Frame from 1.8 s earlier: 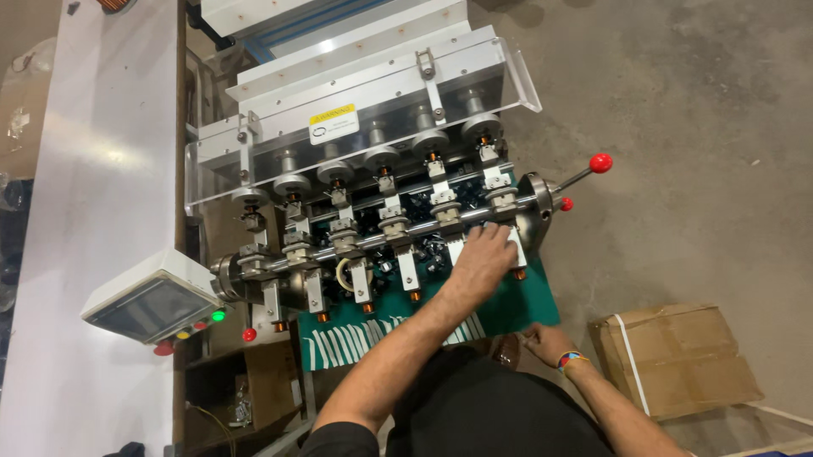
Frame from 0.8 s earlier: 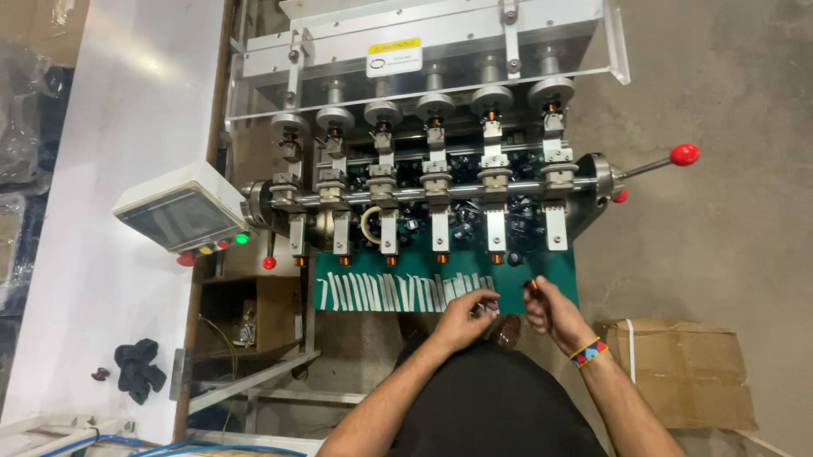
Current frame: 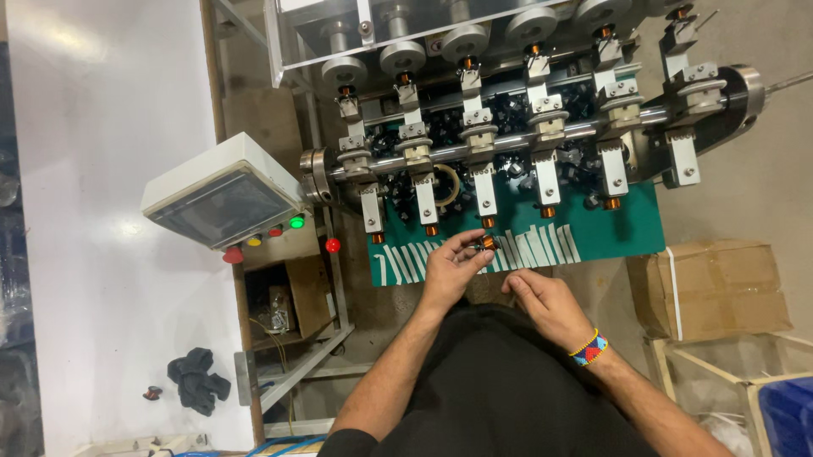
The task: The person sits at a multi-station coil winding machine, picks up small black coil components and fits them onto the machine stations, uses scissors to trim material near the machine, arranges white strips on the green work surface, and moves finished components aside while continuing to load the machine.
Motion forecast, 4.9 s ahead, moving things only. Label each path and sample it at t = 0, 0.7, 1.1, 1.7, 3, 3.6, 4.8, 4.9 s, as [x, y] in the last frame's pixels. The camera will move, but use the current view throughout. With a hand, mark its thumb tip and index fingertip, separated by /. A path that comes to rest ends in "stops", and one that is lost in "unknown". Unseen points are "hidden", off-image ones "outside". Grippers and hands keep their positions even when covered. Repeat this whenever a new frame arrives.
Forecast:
black bobbin with copper winding: [486, 242] [527, 241] [529, 257] [548, 250] [504, 267] [547, 262] [622, 211] [622, 211]
white tape strip: [572, 244] [572, 244] [572, 244] [558, 272] [508, 270] [556, 263] hidden hidden
left hand: [489, 254]/[485, 230] [521, 252]/[518, 230] [529, 268]/[519, 248] [548, 263]/[532, 224] [499, 283]/[497, 234] [552, 269]/[539, 240] [560, 220]/[558, 222] [574, 215]/[572, 221]
right hand: [514, 281]/[509, 292] [519, 280]/[517, 292] [578, 232]/[577, 217] [562, 269]/[555, 252] [512, 263]/[511, 260] [561, 272]/[558, 254] [618, 239]/[615, 223] [614, 220]/[606, 206]

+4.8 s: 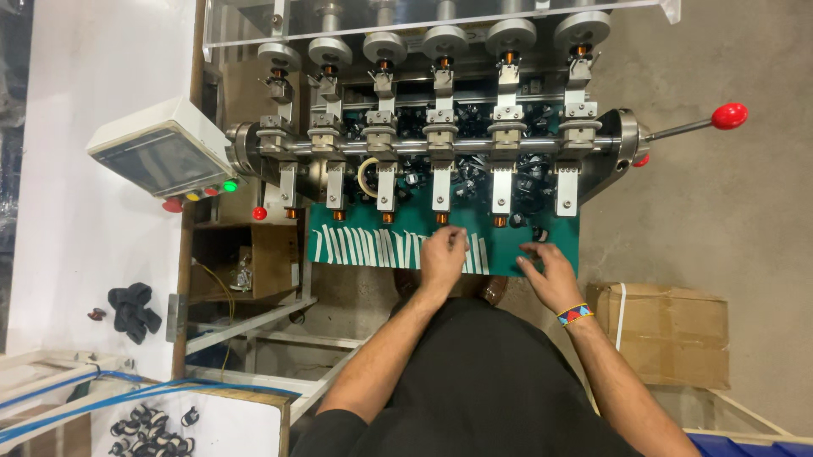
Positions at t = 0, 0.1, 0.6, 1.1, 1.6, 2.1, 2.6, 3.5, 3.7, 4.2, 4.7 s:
black bobbin with copper winding: [499, 221] [499, 221] [455, 271] [373, 238] [389, 248] [425, 239] [430, 265] [391, 247] [384, 261] [400, 258] [474, 267]
white tape strip: [483, 255] [483, 255] [483, 255] [483, 255] [483, 255] [483, 255] [483, 255] [422, 263] [407, 267] [426, 264] hidden
left hand: [464, 230]/[466, 231] [486, 228]/[486, 234] [443, 286]/[452, 260] [396, 255]/[396, 231] [405, 262]/[410, 241] [432, 252]/[429, 234] [437, 278]/[432, 259] [399, 257]/[408, 240] [389, 259]/[406, 258] [410, 275]/[417, 229] [460, 257]/[447, 240]
right hand: [519, 259]/[522, 244] [515, 240]/[515, 225] [471, 264]/[466, 287] [412, 266]/[414, 271] [412, 262]/[416, 263] [452, 278]/[449, 281] [475, 249]/[475, 247] [426, 276]/[427, 272] [411, 266]/[408, 257] [425, 255]/[429, 252] [480, 274]/[483, 262]

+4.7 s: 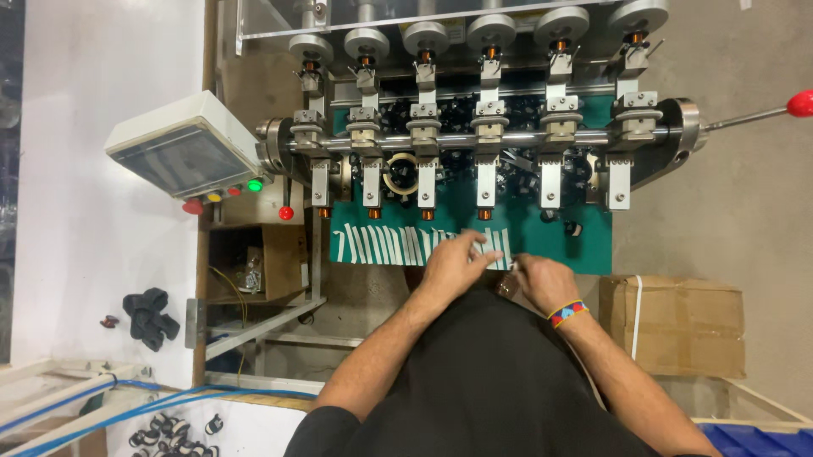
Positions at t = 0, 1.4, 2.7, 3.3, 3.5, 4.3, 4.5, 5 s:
black bobbin with copper winding: [485, 215] [456, 262] [458, 241] [470, 254] [474, 248] [455, 267] [455, 267] [471, 260]
white tape strip: [506, 246] [506, 246] [506, 246] [475, 275] [487, 278] [461, 268] [461, 270] hidden
left hand: [500, 254]/[483, 237] [454, 278]/[465, 249] [457, 252]/[454, 234] [471, 268]/[463, 235] [474, 264]/[478, 229] [452, 275]/[467, 256] [446, 280]/[463, 238] [473, 265]/[475, 252]
right hand: [516, 271]/[517, 259] [472, 247]/[469, 275] [503, 258]/[508, 241] [486, 273]/[482, 263] [482, 253]/[481, 236] [475, 260]/[477, 246] [473, 266]/[473, 262] [477, 283]/[476, 257]

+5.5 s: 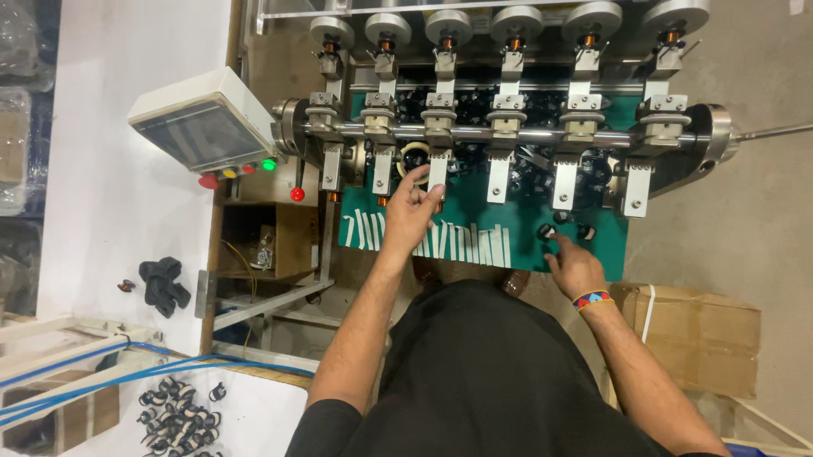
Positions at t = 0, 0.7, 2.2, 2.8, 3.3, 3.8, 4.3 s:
black bobbin with copper winding: [436, 206] [439, 208] [487, 239] [460, 254] [462, 243] [466, 243] [480, 252]
white tape strip: [507, 248] [507, 248] [507, 248] [507, 248] [466, 275] [471, 257] [481, 253]
left hand: [440, 189]/[431, 170] [453, 229]/[457, 230] [487, 253]/[488, 228] [463, 264]/[460, 244] [459, 258]/[468, 223] [456, 248]/[468, 236] [468, 267]/[479, 218]
right hand: [545, 257]/[550, 238] [447, 219]/[446, 214] [488, 268]/[487, 273] [503, 228]/[506, 222] [467, 247]/[472, 232] [483, 269]/[484, 266] [492, 251]/[492, 240]

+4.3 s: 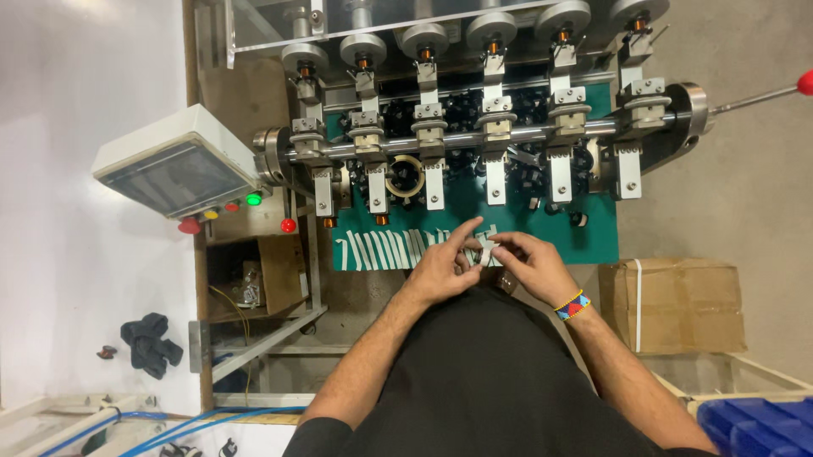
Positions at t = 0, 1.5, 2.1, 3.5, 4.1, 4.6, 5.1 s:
black bobbin with copper winding: [484, 254] [545, 217] stops
black bobbin with copper winding: [381, 220] [382, 225] [450, 246] [439, 262] [461, 245] [478, 245] [496, 254]
white tape strip: [494, 231] [494, 231] [494, 231] [494, 231] [461, 275] [486, 253] [499, 254]
left hand: [476, 271]/[478, 221] [411, 242]/[415, 247] [452, 260]/[456, 235] [442, 273]/[437, 253] [457, 265]/[465, 236] [467, 249]/[476, 241] [491, 270]/[486, 220]
right hand: [497, 251]/[494, 241] [390, 210]/[382, 221] [469, 238]/[463, 268] [491, 224]/[490, 218] [468, 248]/[472, 231] [501, 260]/[502, 255] [513, 243]/[510, 232]

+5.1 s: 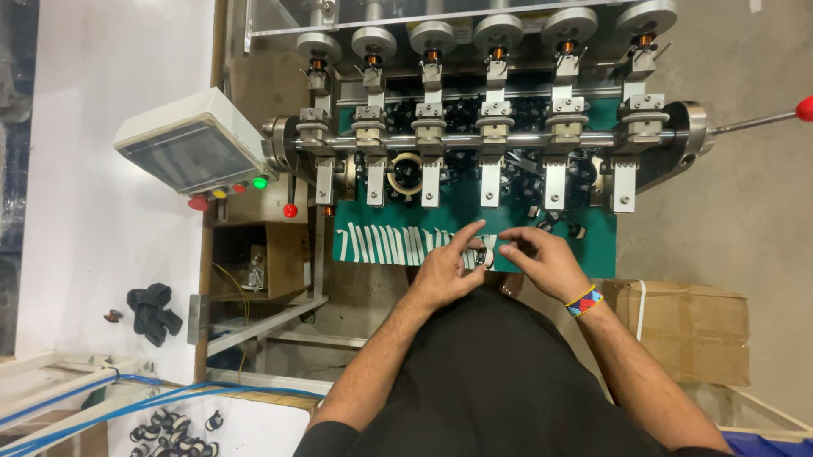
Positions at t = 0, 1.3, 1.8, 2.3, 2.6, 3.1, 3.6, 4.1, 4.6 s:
black bobbin with copper winding: [484, 256] [532, 258] [531, 236] [531, 236] [531, 236] [531, 236] [531, 236] [531, 236] hidden
black bobbin with copper winding: [329, 211] [329, 211] [329, 211] [329, 211] [330, 214] [369, 254] [407, 251] [451, 237] [433, 255]
left hand: [480, 273]/[480, 223] [335, 184]/[323, 174] [330, 213]/[326, 206] [323, 218]/[326, 222] [369, 233]/[375, 230] [372, 267]/[381, 245] [408, 256]/[422, 241] [452, 248]/[451, 229] [436, 265]/[431, 245]
right hand: [504, 249]/[504, 238] [522, 253]/[537, 244] [397, 247]/[405, 234] [364, 238]/[369, 227] [339, 206]/[335, 217] [397, 237]/[401, 269] [436, 261]/[436, 259] [448, 267]/[455, 275] [487, 237]/[487, 222]

